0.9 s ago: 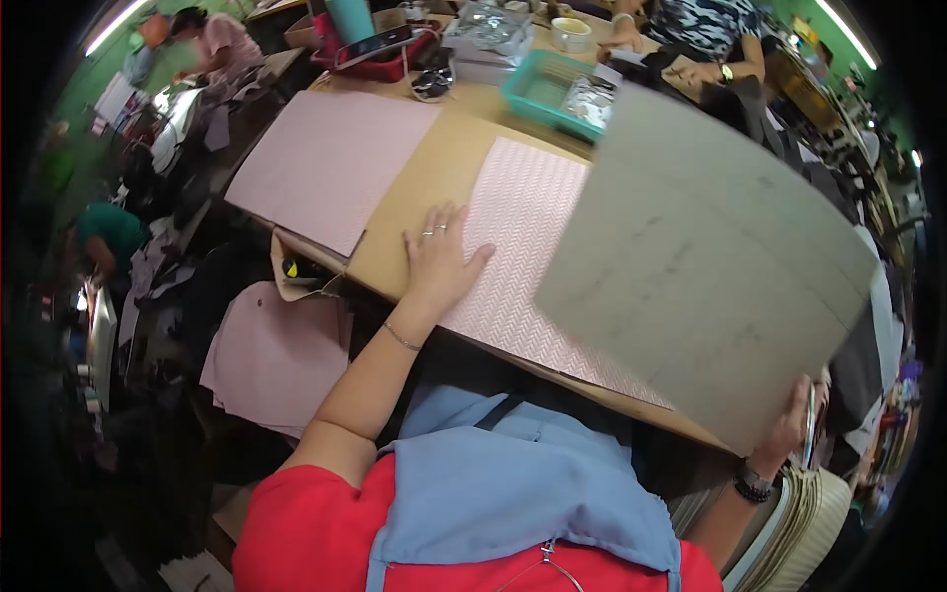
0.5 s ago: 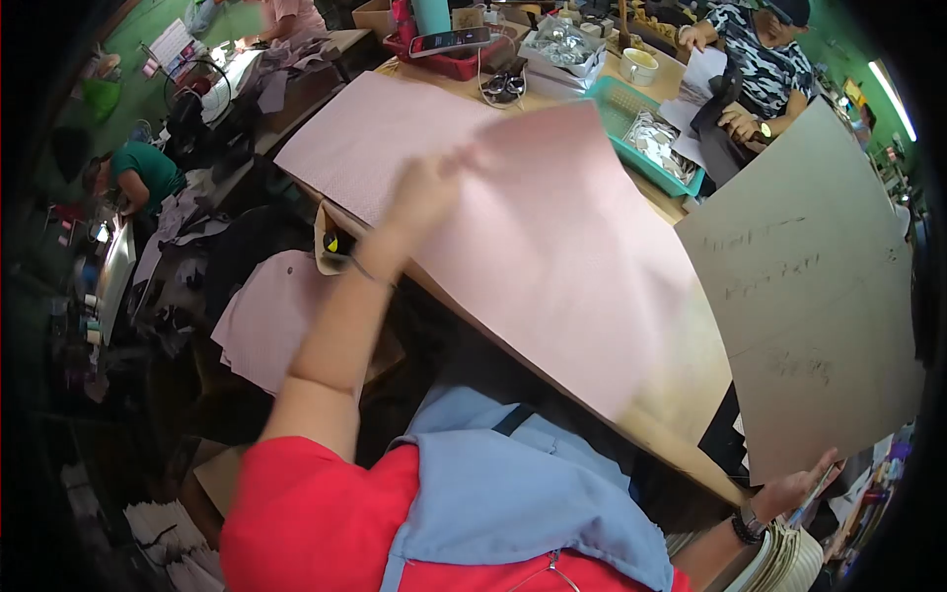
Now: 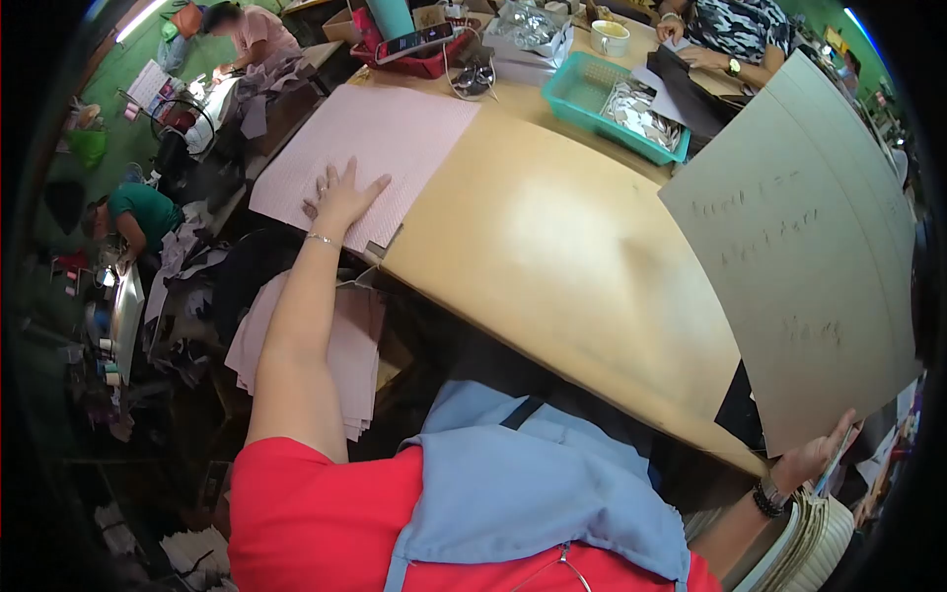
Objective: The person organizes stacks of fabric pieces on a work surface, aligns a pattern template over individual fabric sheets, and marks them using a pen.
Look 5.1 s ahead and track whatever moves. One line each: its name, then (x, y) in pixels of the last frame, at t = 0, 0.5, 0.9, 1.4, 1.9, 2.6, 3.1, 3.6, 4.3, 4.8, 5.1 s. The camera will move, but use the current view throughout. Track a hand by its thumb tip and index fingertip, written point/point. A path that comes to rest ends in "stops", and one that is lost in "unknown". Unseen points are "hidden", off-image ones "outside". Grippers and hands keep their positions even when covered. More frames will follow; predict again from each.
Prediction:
cardboard pattern template: (806, 249) (725, 239) (601, 308) (563, 217) (376, 102) (462, 84) (616, 307) (623, 279) (629, 275) (619, 272) (619, 274)
pink woven-texture fabric sheet: hidden hidden (801, 334) (812, 349) (662, 345) (612, 291) stops
blue pen: (836, 459) (809, 424) (815, 358) (818, 359) (683, 347) (621, 222) (743, 335) (749, 302) (741, 296) stops
left hand: (389, 184)/(350, 159) (469, 176)/(462, 161) (499, 244)/(511, 237) (374, 194)/(408, 180) (226, 198)/(246, 169) (270, 137)/(303, 111) (531, 208)/(541, 210) (550, 191)/(536, 175) (554, 192)/(540, 166) stops
right hand: (814, 417)/(849, 409) (807, 373)/(801, 353) (802, 354)/(823, 342) (822, 328)/(824, 333) (655, 355)/(679, 324) (604, 206)/(606, 199) (722, 319)/(740, 301) (728, 293)/(748, 275) (720, 286)/(743, 266) stops

